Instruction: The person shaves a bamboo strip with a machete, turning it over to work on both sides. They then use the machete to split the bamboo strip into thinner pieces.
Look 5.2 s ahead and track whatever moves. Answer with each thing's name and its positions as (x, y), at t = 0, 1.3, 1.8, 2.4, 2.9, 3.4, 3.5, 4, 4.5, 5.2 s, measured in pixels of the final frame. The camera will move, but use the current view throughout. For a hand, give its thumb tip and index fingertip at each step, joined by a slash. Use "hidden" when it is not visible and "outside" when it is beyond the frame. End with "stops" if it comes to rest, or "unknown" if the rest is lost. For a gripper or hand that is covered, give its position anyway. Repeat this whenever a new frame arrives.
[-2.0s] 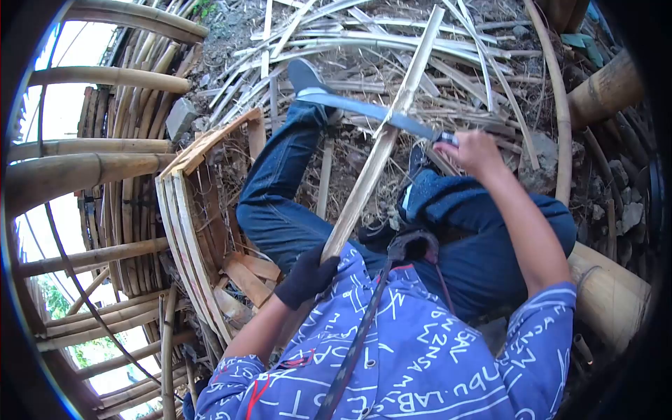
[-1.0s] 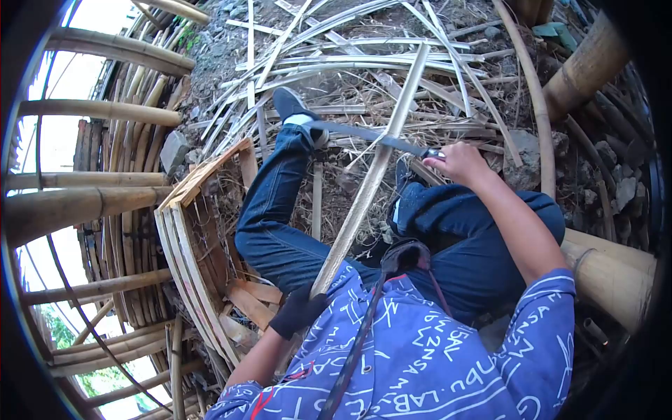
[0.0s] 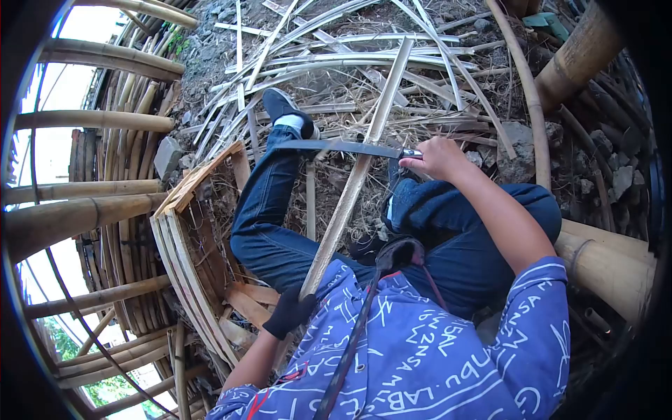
machete with a dark handle: (355, 148) (383, 100) (359, 113) (373, 99) (362, 98) (386, 86) (400, 66) (413, 68) (426, 87) (325, 175)
long split bamboo strip: (342, 213) (362, 195) (348, 193) (347, 203) (342, 200) (340, 212) (338, 216) (282, 185) (336, 196) (350, 199)
left hand: (312, 294)/(312, 293) (354, 227)/(351, 245) (333, 248)/(333, 262) (325, 274)/(326, 286) (317, 286)/(318, 294) (317, 290)/(318, 298) (317, 295)/(319, 305) (283, 255)/(290, 274) (345, 218)/(339, 248) (367, 217)/(355, 238)
right hand: (400, 162)/(427, 158) (422, 126)/(446, 135) (422, 131)/(447, 132) (431, 119)/(456, 124) (432, 117)/(458, 120) (448, 110)/(473, 117) (453, 94)/(479, 106) (449, 92)/(471, 107) (444, 114)/(462, 143) (391, 192)/(421, 183)

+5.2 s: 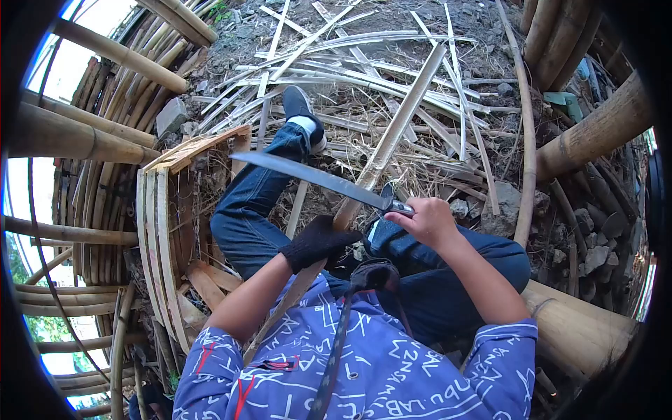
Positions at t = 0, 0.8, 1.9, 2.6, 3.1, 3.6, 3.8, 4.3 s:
machete with a dark handle: (331, 182) (342, 172) (335, 165) (336, 204) (371, 156) (337, 181) (336, 178) (333, 184)
long split bamboo strip: (348, 210) (351, 208) (334, 210) (331, 238) (331, 238) (333, 224) (337, 224) (334, 229)
left hand: (359, 230)/(342, 247) (363, 229)/(346, 238) (348, 232)/(328, 237) (335, 255)/(326, 251) (335, 247)/(326, 246) (334, 237)/(321, 232) (338, 237)/(327, 229) (331, 239)/(324, 233)
right hand: (387, 214)/(414, 213) (400, 202)/(428, 196) (391, 202)/(420, 204) (376, 222)/(405, 221) (399, 191)/(424, 202) (382, 210)/(409, 213) (376, 216)/(403, 220) (380, 215)/(406, 217)

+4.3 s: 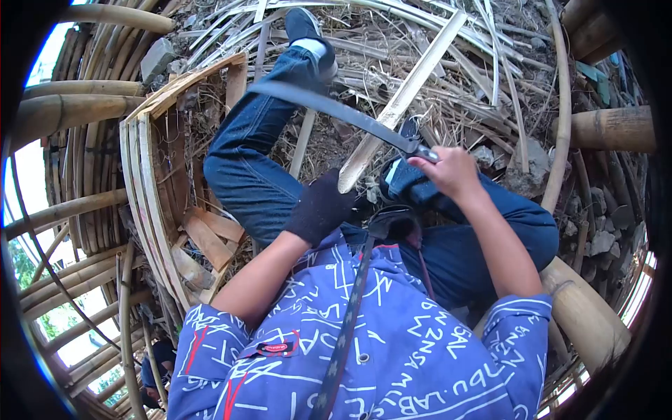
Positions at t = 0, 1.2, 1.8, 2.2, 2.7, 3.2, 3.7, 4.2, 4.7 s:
machete with a dark handle: (352, 117) (359, 91) (389, 82) (417, 68) (392, 93) (391, 97) (384, 90) (398, 92) (324, 155)
long split bamboo strip: (352, 171) (332, 157) (314, 165) (325, 162) (339, 164) (343, 181) (334, 199) stops
left hand: (348, 184)/(339, 175) (337, 175)/(326, 172) (318, 184)/(309, 177) (337, 188)/(325, 182) (354, 190)/(346, 182) (335, 224)/(342, 230) (329, 223)/(324, 241) (336, 229)/(322, 232) (335, 220)/(327, 231)
right hand: (410, 158)/(436, 162) (415, 136)/(442, 145) (420, 130)/(444, 143) (432, 123)/(445, 147) (418, 140)/(437, 153) (422, 143)/(440, 151) (424, 146)/(438, 144) (443, 147)/(455, 148) (402, 190)/(410, 187)

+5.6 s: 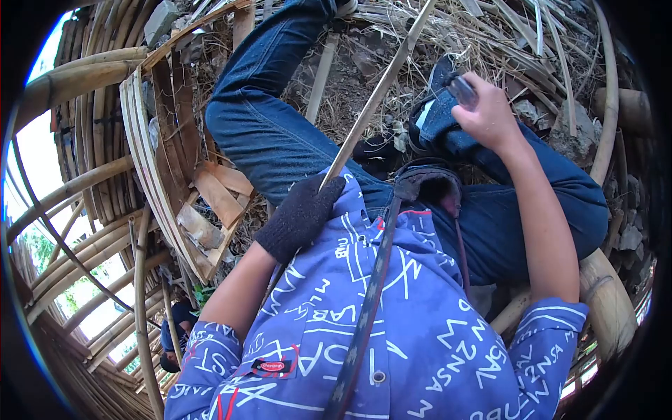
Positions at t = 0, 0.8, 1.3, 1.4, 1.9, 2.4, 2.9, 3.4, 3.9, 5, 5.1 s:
machete with a dark handle: (446, 69) (339, 128) (343, 119) (354, 111) (343, 110) (352, 75) (419, 52) (429, 40) (373, 80) (389, 45) (442, 4)
long split bamboo strip: (343, 155) (357, 151) (353, 155) (348, 154) (350, 156) (332, 156) (339, 153) (333, 148) (349, 138) (382, 112) (382, 108)
left hand: (340, 179)/(333, 194) (368, 193)/(355, 191) (371, 194)/(353, 187) (369, 193)/(351, 188) (368, 189)/(347, 183) (359, 183)/(336, 193) (356, 195)/(331, 197) (336, 207)/(314, 200) (341, 191)/(328, 198) (368, 151)/(352, 168) (356, 166)/(342, 187)
right hand: (457, 102)/(459, 84) (436, 137)/(444, 127) (452, 121)/(458, 109) (458, 119)/(464, 108) (452, 104)/(461, 100) (453, 98)/(461, 97) (474, 88)/(480, 84) (480, 83)/(484, 83) (459, 103)/(463, 97) (488, 76)/(497, 77) (510, 65)/(518, 72)

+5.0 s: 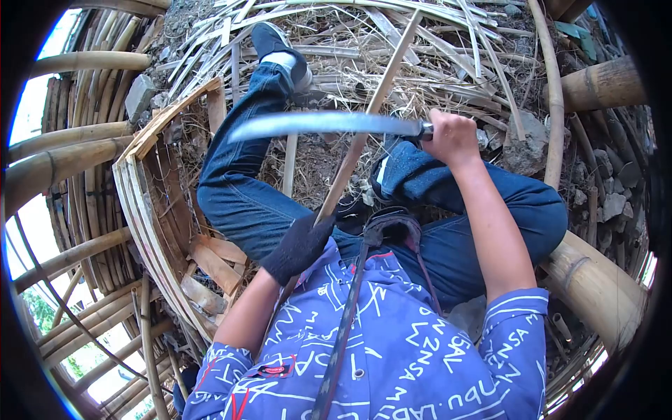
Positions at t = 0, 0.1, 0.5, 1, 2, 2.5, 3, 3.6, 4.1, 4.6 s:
machete with a dark handle: (338, 122) (378, 70) (331, 115) (407, 10) outside (369, 77) (354, 96) (436, 37) (398, 35) (349, 64)
long split bamboo strip: (339, 185) (339, 182) (329, 175) (342, 173) (339, 149) (349, 178) (335, 187) (333, 204) (311, 190) (310, 179)
left hand: (333, 220)/(324, 233) (325, 233)/(318, 250) (314, 240)/(309, 248) (307, 281)/(304, 288) (338, 234)/(322, 239) (339, 223)/(330, 208) (323, 227)/(317, 211) (295, 261)/(289, 247) (286, 254)/(278, 238) (299, 225)/(289, 212)
right hand: (426, 127)/(434, 125) (445, 109)/(454, 112) (430, 118)/(440, 117) (504, 64)/(510, 66) (500, 74)/(506, 77) (457, 103)/(461, 94) (448, 107)/(448, 103) (485, 90)/(487, 84) (466, 100)/(469, 91) (448, 108)/(452, 103)

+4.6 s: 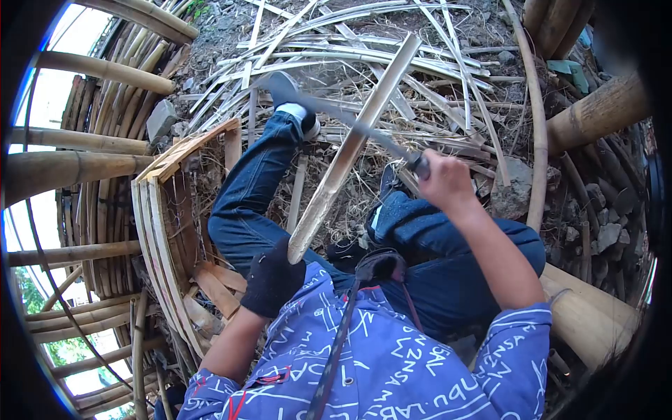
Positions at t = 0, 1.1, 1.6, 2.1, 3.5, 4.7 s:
machete with a dark handle: (352, 123) (419, 90) (398, 102) (369, 113) (445, 110) (421, 92)
long split bamboo strip: (313, 218) (328, 233) (315, 227) (303, 222) (300, 225) (355, 221)
left hand: (301, 255)/(294, 244) (300, 270)/(296, 259) (293, 271)/(286, 258) (286, 268)/(279, 256) (289, 274)/(282, 261) (344, 249)/(335, 236)
right hand: (433, 161)/(436, 156) (464, 143)/(466, 137) (456, 152)/(455, 144) (451, 153)/(455, 149) (479, 146)/(481, 141) (464, 145)/(466, 141)

